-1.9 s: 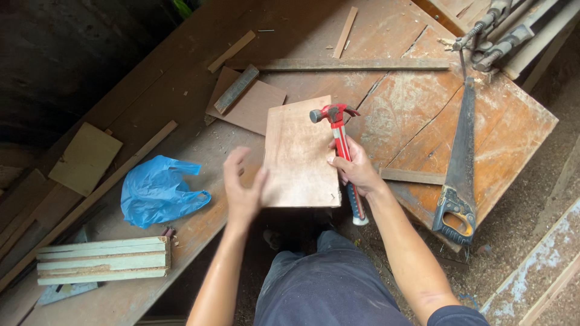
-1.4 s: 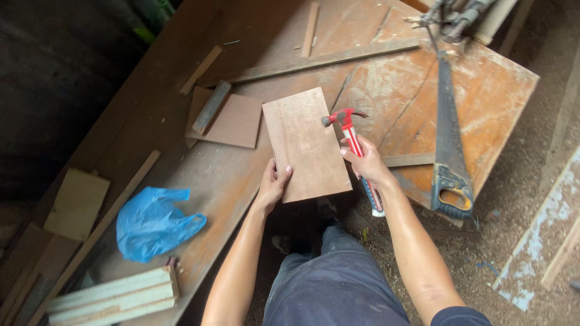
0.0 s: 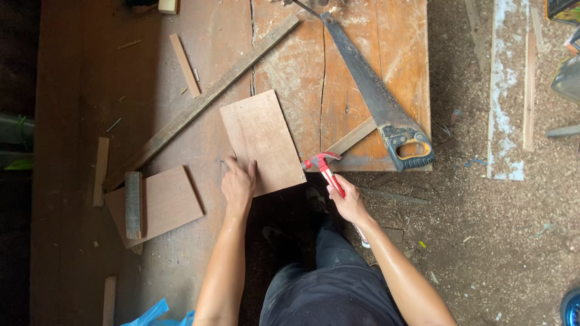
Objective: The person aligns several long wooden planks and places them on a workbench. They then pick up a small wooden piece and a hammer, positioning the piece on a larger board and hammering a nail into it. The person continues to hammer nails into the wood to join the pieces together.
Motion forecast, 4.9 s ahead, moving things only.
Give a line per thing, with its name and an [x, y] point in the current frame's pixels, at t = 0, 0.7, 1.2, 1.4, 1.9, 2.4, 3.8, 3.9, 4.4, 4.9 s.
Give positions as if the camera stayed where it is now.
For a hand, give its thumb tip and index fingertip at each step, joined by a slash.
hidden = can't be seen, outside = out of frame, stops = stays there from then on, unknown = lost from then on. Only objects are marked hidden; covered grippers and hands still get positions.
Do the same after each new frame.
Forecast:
red claw hammer: [333, 184] [333, 194] [326, 200] [327, 197] [328, 195] [326, 194] [284, 153] [277, 148] [260, 127] [244, 122]
pale plywood board with attached leg: [263, 143] [269, 139] [269, 139] [269, 139] [269, 139] [269, 139] [223, 135] [214, 135] [226, 153] [210, 155]
left hand: [254, 161]/[234, 161] [288, 197]/[285, 146] [287, 194]/[288, 145] [287, 194]/[288, 145] [287, 193]/[287, 145] [288, 193]/[289, 144] [229, 167]/[240, 146] [221, 161]/[229, 142] [212, 158]/[214, 136] [218, 145]/[200, 132]
right hand: [329, 185]/[329, 179] [331, 199]/[333, 184] [328, 207]/[328, 190] [329, 203]/[330, 187] [327, 200]/[330, 187] [327, 200]/[327, 186] [269, 170]/[273, 142] [260, 167]/[264, 137] [244, 147]/[245, 124] [227, 140]/[227, 124]

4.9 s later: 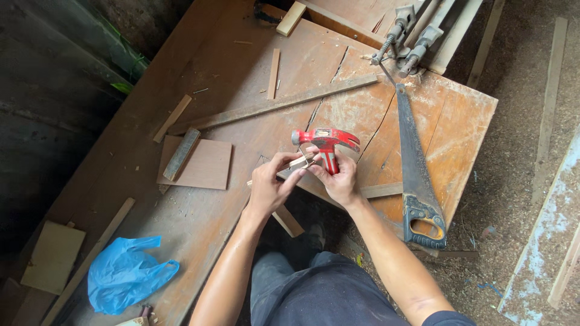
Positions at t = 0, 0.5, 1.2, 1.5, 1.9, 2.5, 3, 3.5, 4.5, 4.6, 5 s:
red claw hammer: [330, 160] [278, 140] [291, 134] [318, 137] [310, 139] [293, 125] stops
pale plywood board with attached leg: [290, 172] [280, 151] [310, 162] [310, 161] [312, 161] stops
left hand: [304, 168]/[297, 153] [258, 153]/[258, 144] [272, 143]/[281, 147] [274, 135]/[281, 144] [272, 136]/[281, 143] [274, 136]/[283, 141] [272, 140]/[282, 143] [278, 143]/[282, 144] [275, 148]/[277, 148] [269, 150]/[268, 147] [197, 167]/[167, 160]
right hand: [311, 167]/[316, 156] [265, 148]/[262, 135] [286, 135]/[290, 131] [313, 138]/[315, 127] [306, 143]/[308, 135] [286, 132]/[292, 129] [281, 132]/[287, 127] [280, 135]/[285, 130] stops

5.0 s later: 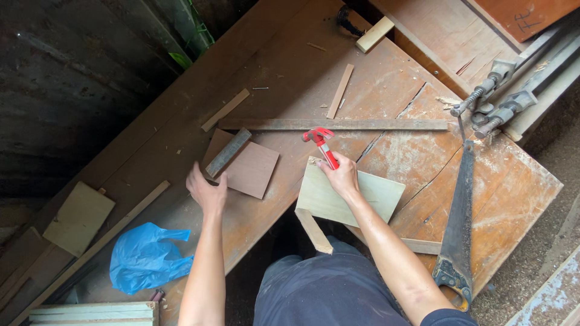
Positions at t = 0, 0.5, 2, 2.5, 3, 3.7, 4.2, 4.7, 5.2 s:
red claw hammer: [329, 156] [332, 155] [339, 155] [360, 155] [371, 151] [384, 154] [391, 158] [415, 149] [416, 150]
short weathered wooden slat: [227, 153] [220, 158] [313, 149] [334, 144] [341, 144] [345, 147] [349, 146] [367, 135] [365, 142]
left hand: [224, 173]/[196, 161] [220, 177]/[205, 173] [320, 156]/[305, 148] [342, 155]/[327, 142] [341, 156]/[334, 139] [318, 169]/[312, 151] [326, 163]/[323, 146] [326, 154]/[324, 139] [318, 157]/[318, 143]
right hand: [318, 164]/[325, 157] [325, 165]/[330, 157] [332, 162]/[336, 158] [347, 155]/[347, 154] [351, 152]/[354, 146] [365, 151]/[368, 148] [374, 153]/[375, 150] [396, 140]/[398, 138] [400, 141]/[399, 141]

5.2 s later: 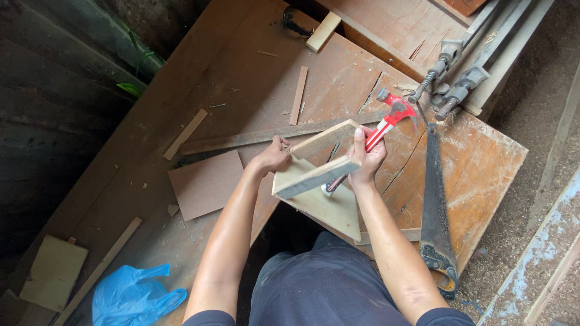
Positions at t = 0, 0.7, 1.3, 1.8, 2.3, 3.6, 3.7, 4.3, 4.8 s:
red claw hammer: [374, 139] [356, 151] [344, 160] [349, 164] stops
pale plywood board with attached leg: [317, 195] [311, 199] [312, 199] [305, 205] [305, 204] [309, 204] [310, 204] [313, 208] [311, 209]
short weathered wooden slat: [323, 139] [312, 161] [315, 165] [328, 174] [328, 177] [299, 164] [298, 164] [301, 170] [298, 171]
left hand: [288, 157]/[287, 143] [280, 164]/[278, 155] [281, 166]/[278, 158] [278, 171]/[277, 157] [280, 170]/[278, 159] [277, 173]/[273, 164] stops
right hand: [361, 131]/[361, 131] [346, 145]/[342, 144] [347, 145]/[327, 146] [348, 150]/[336, 150] [333, 167]/[336, 163] [300, 180]/[291, 180] [300, 181]/[291, 179] [327, 161]/[286, 177] [323, 165]/[281, 172]

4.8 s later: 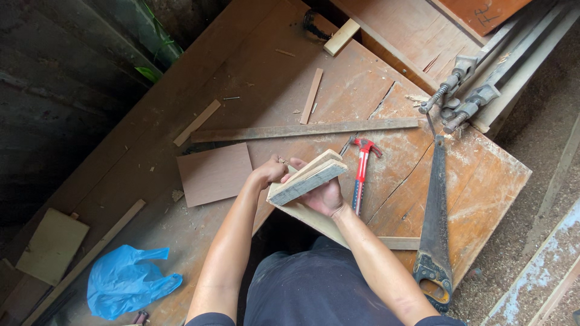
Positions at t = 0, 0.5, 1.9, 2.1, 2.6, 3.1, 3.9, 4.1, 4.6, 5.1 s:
short weathered wooden slat: [310, 168] [311, 171] [314, 177] [313, 176] [319, 166] [323, 149] [319, 146] [315, 148] [315, 148] [317, 152]
left hand: [287, 172]/[280, 160] [285, 172]/[280, 159] [285, 173]/[279, 159] [288, 173]/[281, 160] [290, 167]/[285, 158] [287, 170]/[286, 158] [290, 168]/[289, 148] [293, 161]/[290, 151] [294, 168]/[288, 147] [295, 171]/[286, 152]
right hand: [336, 165]/[292, 168] [341, 168]/[294, 172] [310, 185]/[295, 180] [307, 183]/[295, 177] [318, 168]/[303, 162] [321, 150]/[310, 144] [314, 147]/[304, 141] [310, 151]/[301, 143] [303, 155]/[301, 144] [303, 159]/[305, 152]

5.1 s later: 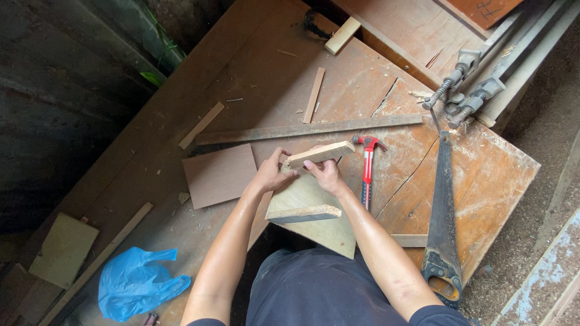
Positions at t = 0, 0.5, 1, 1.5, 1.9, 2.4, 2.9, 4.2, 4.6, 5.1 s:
red claw hammer: [368, 167] [368, 167] [368, 167] [368, 167] [368, 167] [368, 167] [380, 157] [384, 167] [402, 151] [386, 149]
short weathered wooden slat: [320, 154] [319, 152] [320, 151] [319, 153] [317, 150] [318, 153] [318, 151] [310, 148] [300, 144] [292, 142]
left hand: [298, 174]/[288, 155] [298, 167]/[290, 157] [297, 164]/[293, 158] [295, 166]/[291, 161] [296, 165]/[292, 159] [296, 163]/[294, 158] [296, 163]/[295, 156] [287, 163]/[288, 157] [283, 162]/[283, 155] [277, 162]/[278, 154]
right hand: [306, 161]/[307, 154] [306, 160]/[306, 158] [305, 160]/[304, 157] [322, 158]/[325, 152] [322, 151]/[322, 147] [353, 178]/[373, 175] [375, 169]/[387, 165] [387, 170]/[394, 156] [395, 158]/[402, 150] [378, 160]/[383, 150]

